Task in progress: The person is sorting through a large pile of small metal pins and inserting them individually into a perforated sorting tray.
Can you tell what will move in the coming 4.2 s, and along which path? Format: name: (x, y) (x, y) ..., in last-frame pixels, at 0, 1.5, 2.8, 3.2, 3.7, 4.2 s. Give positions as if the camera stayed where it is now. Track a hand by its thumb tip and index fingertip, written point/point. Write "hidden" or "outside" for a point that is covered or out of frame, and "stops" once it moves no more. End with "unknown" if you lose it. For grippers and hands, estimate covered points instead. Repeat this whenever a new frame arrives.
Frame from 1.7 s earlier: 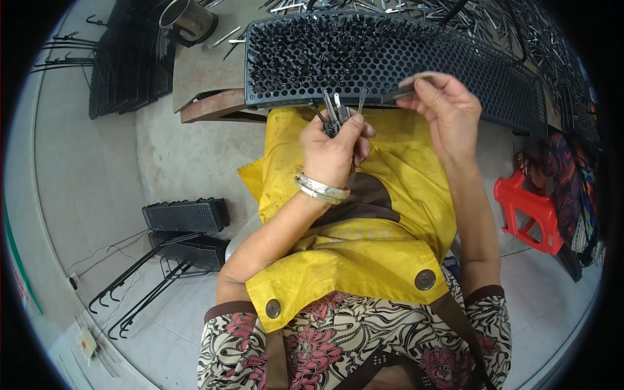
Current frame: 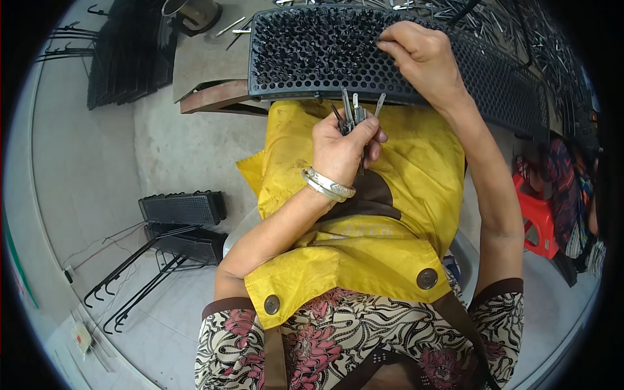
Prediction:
bundle of metal pins: (355, 121) (360, 125) (368, 132) (377, 135) (362, 140) (361, 148)
flat metal pin: (378, 107) (401, 43) (384, 55) hidden hidden hidden
flat metal pin: hidden hidden (370, 109) (383, 116) (394, 105) (374, 158)
left hand: (373, 118)/(374, 124) (383, 119)/(381, 123) (394, 133)/(392, 137) (403, 142)/(395, 140) (378, 109)/(384, 120) (376, 136)/(378, 138)
right hand: (383, 42)/(384, 34) (405, 46)/(406, 34) (394, 54)/(394, 47) (382, 99)/(381, 98) (418, 104)/(420, 97) (385, 170)/(389, 154)

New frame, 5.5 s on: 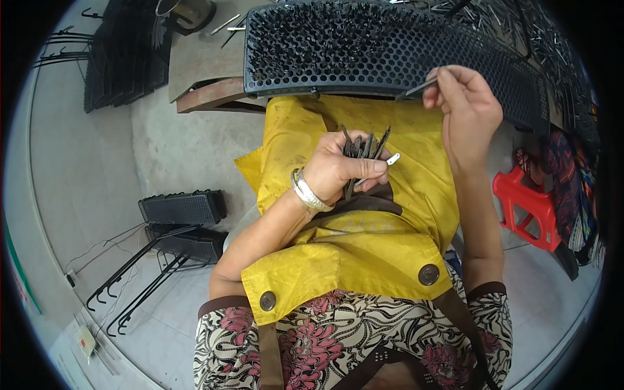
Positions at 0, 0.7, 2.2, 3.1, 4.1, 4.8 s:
bundle of metal pins: (359, 158) (344, 144) (345, 137) (343, 141) stops
flat metal pin: (420, 88) (375, 55) hidden hidden hidden hidden
flat metal pin: hidden (357, 108) (364, 112) (382, 62) hidden hidden
flat metal pin: hidden hidden hidden (367, 113) (407, 48) hidden
left hand: (383, 165)/(381, 157) (364, 133)/(366, 127) (366, 127)/(364, 127) (366, 132)/(360, 136) (357, 125)/(363, 116) (365, 130)/(370, 128)
right hand: (436, 77)/(433, 74) (383, 43)/(386, 41) (368, 89)/(370, 80) (398, 48)/(402, 43) (399, 52)/(406, 41) (365, 102)/(366, 96)

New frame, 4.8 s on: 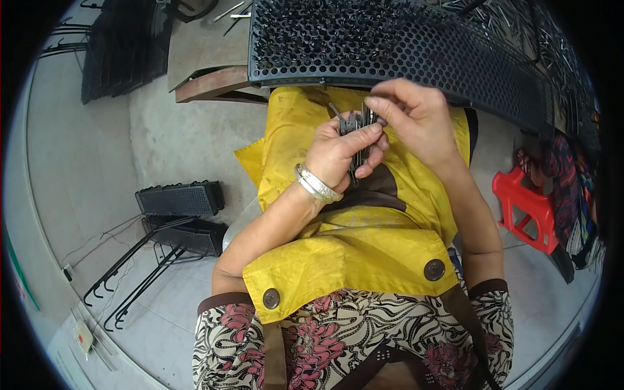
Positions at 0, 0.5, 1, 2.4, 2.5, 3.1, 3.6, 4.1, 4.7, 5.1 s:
bundle of metal pins: (355, 136) (355, 136) (355, 136) (357, 142) (357, 142) (353, 147) (360, 186) (368, 157) (377, 137) (374, 137)
flat metal pin: (369, 113) (411, 56) (371, 48) hidden hidden hidden hidden hidden hidden hidden
flat metal pin: hidden hidden (369, 113) (379, 58) (380, 59) hidden hidden hidden hidden hidden
flat metal pin: hidden hidden hidden (368, 117) (369, 116) (416, 91) (431, 16) (401, 16) hidden hidden
right hand: (378, 97)/(378, 90) (418, 53)/(419, 48) (376, 50)/(380, 43) (391, 63)/(389, 51) (391, 65)/(391, 53) (424, 76)/(423, 75) (436, 16)/(439, 11) (406, 22)/(410, 13) (408, 106)/(407, 110) (399, 124)/(403, 117)

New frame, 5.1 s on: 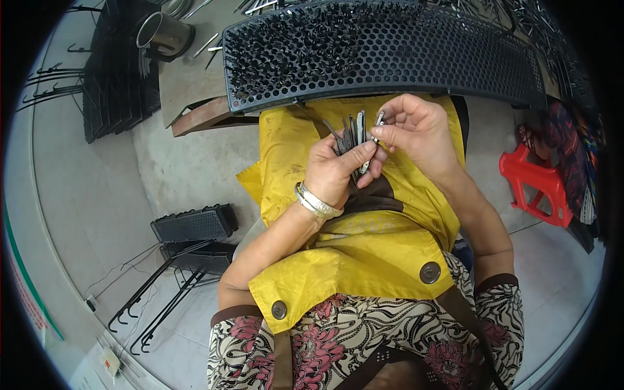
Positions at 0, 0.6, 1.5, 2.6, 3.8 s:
bundle of metal pins: (353, 144) (333, 142) (337, 144) (344, 144) (346, 149)
flat metal pin: (377, 127) (369, 180) (390, 147) (366, 17) hidden
flat metal pin: (361, 131) (347, 128) (353, 130) (365, 132) (375, 138)
left hand: (373, 143)/(377, 141) (344, 138)/(346, 145) (348, 139)/(350, 142) (360, 141)/(359, 137) (361, 138)/(375, 142)
right hand: (375, 126)/(379, 119) (381, 158)/(378, 151) (394, 154)/(392, 145) (370, 24)/(371, 15) (371, 129)/(368, 112)

